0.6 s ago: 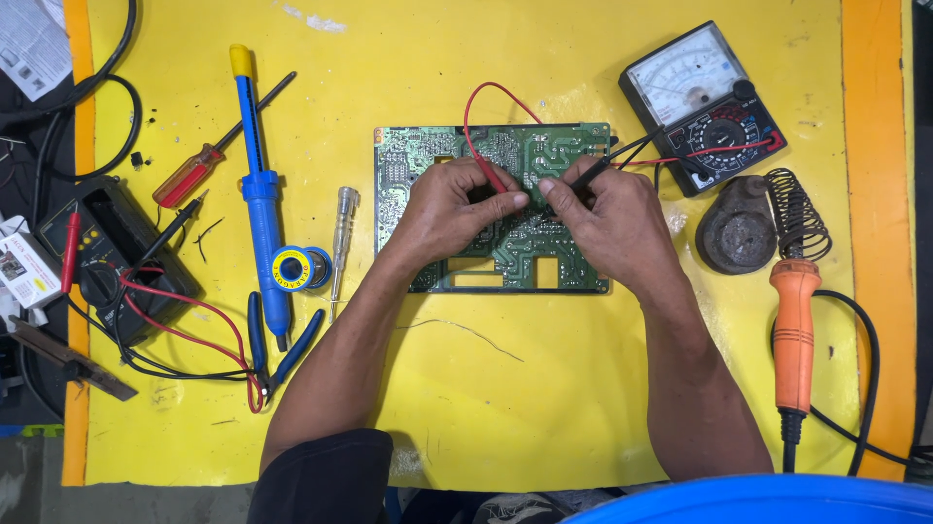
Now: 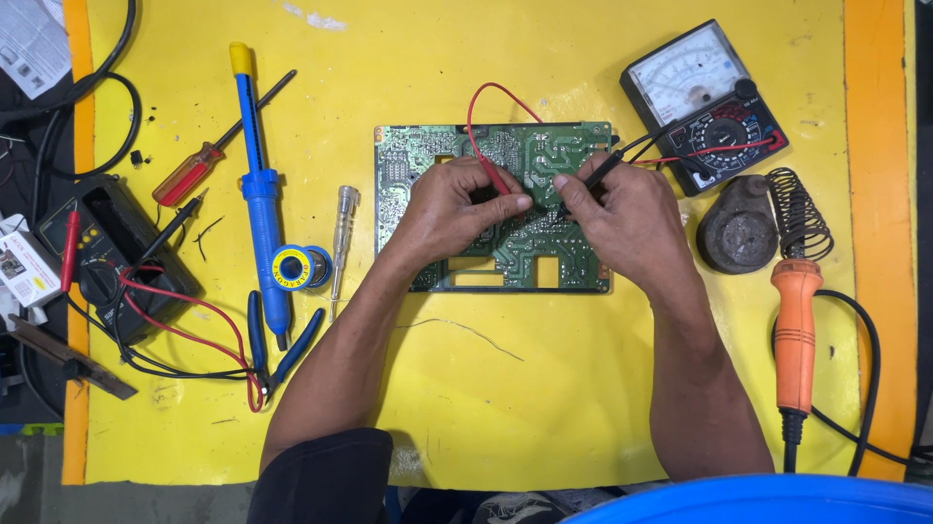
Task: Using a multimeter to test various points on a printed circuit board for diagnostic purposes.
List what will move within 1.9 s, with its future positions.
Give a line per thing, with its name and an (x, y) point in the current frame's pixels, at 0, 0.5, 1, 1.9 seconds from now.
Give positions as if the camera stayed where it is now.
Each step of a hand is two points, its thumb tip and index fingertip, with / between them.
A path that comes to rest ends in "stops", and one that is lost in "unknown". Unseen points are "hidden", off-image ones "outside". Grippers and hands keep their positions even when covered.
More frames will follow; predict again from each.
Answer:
right hand: (566, 173)/(574, 198) (567, 193)/(573, 213) (577, 159)/(581, 178) (576, 167)/(577, 173)

